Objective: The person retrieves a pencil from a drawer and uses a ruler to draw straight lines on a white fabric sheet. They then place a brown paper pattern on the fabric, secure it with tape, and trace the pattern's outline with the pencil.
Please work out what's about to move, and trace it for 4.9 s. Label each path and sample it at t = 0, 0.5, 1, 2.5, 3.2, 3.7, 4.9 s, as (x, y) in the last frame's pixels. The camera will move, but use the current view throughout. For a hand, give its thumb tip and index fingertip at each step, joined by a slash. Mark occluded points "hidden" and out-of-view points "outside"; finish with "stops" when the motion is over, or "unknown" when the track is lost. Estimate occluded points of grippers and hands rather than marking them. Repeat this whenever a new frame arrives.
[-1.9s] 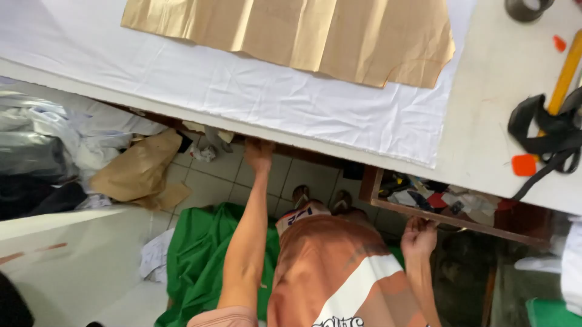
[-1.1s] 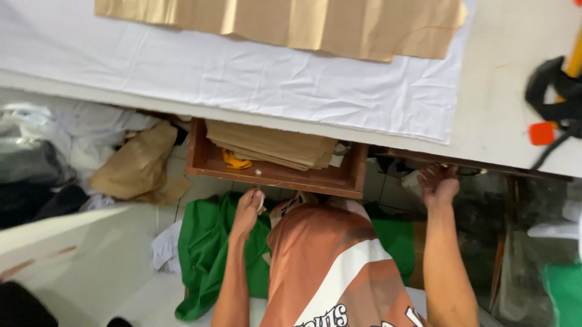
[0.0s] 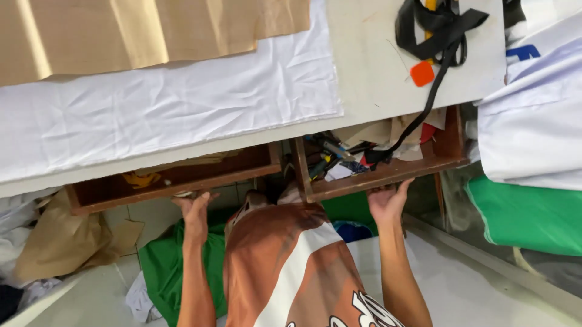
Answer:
wooden drawer with stacked paper patterns: (175, 180) (182, 161) hidden hidden hidden hidden hidden
wooden drawer with tools and scraps: (382, 154) (380, 161) (377, 159) (370, 171) (376, 171) (381, 164) (380, 175)
left hand: (208, 191)/(184, 179) (187, 158)/(183, 150) (364, 161)/(363, 151) (347, 89)/(332, 69) (350, 79)/(340, 71) (318, 43)/(330, 34) (345, 109)/(356, 95)
right hand: (415, 174)/(391, 168) (421, 190)/(395, 182) (419, 194)/(393, 183) (400, 202)/(393, 203) (398, 201)/(390, 205) (395, 200)/(390, 207) (404, 205)/(397, 210)

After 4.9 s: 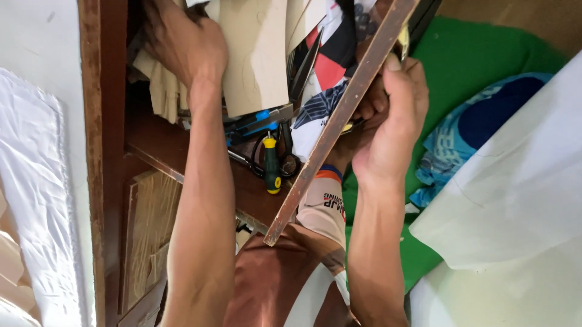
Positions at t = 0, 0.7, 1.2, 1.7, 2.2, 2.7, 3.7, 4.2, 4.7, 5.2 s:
wooden drawer with tools and scraps: (255, 82) (267, 94) (264, 79) (271, 60) (285, 42) (286, 49) (217, 42) (210, 16) stops
left hand: (189, 29)/outside (128, 39)/(125, 21) (141, 22)/(138, 22) outside (340, 22)/outside outside (285, 298)/(298, 278) (143, 316)/(150, 306) (257, 217)/(260, 221) (354, 83)/(356, 83)
right hand: (389, 62)/(391, 85) (388, 68)/(383, 75) (393, 58)/(389, 73) (397, 47)/(395, 79) (387, 58)/(379, 69) (386, 67)/(376, 74) outside (265, 116)/(273, 91) (213, 130)/(204, 113) (382, 146)/(391, 147)

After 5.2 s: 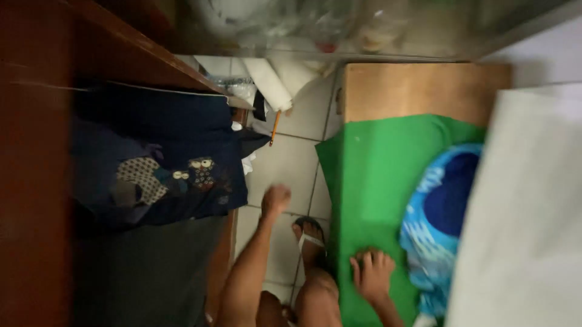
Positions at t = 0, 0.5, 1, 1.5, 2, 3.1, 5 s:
yellow pencil: (275, 128) (289, 132) (331, 241) hidden hidden hidden hidden
left hand: (288, 195)/(289, 194) (287, 153)/(285, 154) (331, 265)/(331, 266) unknown
right hand: (352, 260)/(361, 257) (355, 262)/(368, 262) (365, 256)/(360, 253) unknown

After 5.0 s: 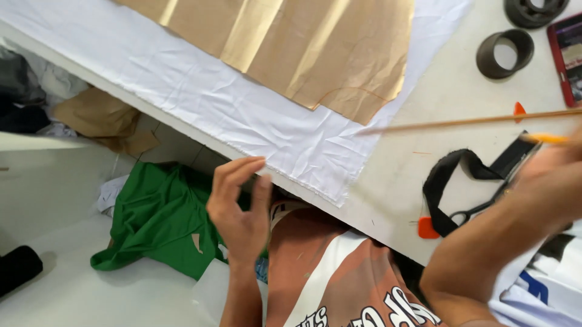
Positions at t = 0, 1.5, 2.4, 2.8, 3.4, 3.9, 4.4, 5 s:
yellow pencil: (550, 139) (404, 163) (374, 163) (371, 166) (375, 153) (367, 165) (375, 153) (348, 165)
yellow ruler: (473, 121) (279, 207) (278, 210) (278, 210) (277, 208) (277, 210) (241, 187) (219, 178)
left hand: (267, 174)/(263, 162) (289, 196)/(283, 188) (289, 195)/(284, 186) (290, 194)/(285, 185) (288, 191)/(284, 183) (289, 193)/(284, 185) (246, 174)/(245, 169) (232, 157)/(226, 145)
right hand: (580, 92)/outside (400, 145)/(363, 156) (335, 156)/(329, 151) (335, 158)/(329, 154) (338, 147)/(331, 146) (333, 155)/(326, 154) (332, 143)/(326, 140) (313, 161)/(309, 158)

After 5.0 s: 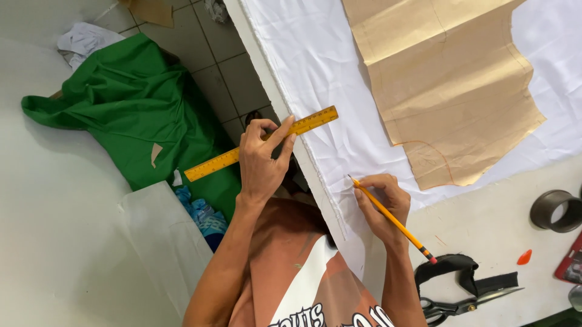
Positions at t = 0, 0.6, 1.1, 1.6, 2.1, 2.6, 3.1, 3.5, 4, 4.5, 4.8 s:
yellow pencil: (392, 219) (395, 219) (395, 219) (398, 218) (396, 165) (382, 154) (419, 187) (396, 192) (379, 149) (366, 123) (361, 109)
yellow ruler: (261, 144) (260, 138) (259, 139) (258, 138) (258, 140) (254, 139) (254, 137) (239, 106) (202, 32) stops
left hand: (291, 134)/(294, 119) (290, 129)/(293, 115) (290, 129)/(293, 116) (290, 129)/(294, 116) (292, 128)/(296, 116) (290, 127)/(296, 116) (290, 125)/(296, 113) (271, 93)/(270, 79) (243, 21)/(241, 2) stops
right hand: (358, 190)/(359, 185) (359, 189)/(360, 185) (358, 189)/(360, 185) (358, 190)/(361, 185) (354, 128)/(364, 129) (343, 118)/(349, 120) (374, 123)/(381, 125) (353, 148)/(358, 150) (344, 108)/(345, 108) (330, 84)/(331, 85) (319, 71)/(325, 72)

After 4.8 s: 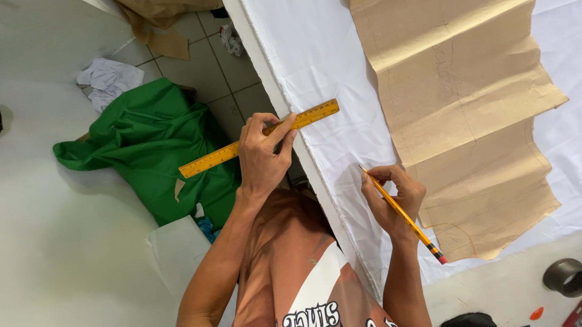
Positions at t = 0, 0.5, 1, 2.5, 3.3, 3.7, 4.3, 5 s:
yellow pencil: (404, 215) (394, 170) (380, 155) (408, 191) (371, 131) (368, 100) (346, 56) (335, 54)
yellow ruler: (259, 139) (258, 139) (255, 139) (200, 42) stops
left hand: (293, 128)/(295, 116) (294, 128)/(296, 116) (293, 128)/(296, 116) (239, 29)/(237, 8) (243, 29)/(244, 12) stops
right hand: (362, 173)/(368, 175) (353, 131)/(359, 131) (343, 117)/(347, 120) (369, 144)/(373, 143) (333, 92)/(334, 88) (325, 64)/(329, 61) (307, 20)/(309, 22) (308, 13)/(309, 6)

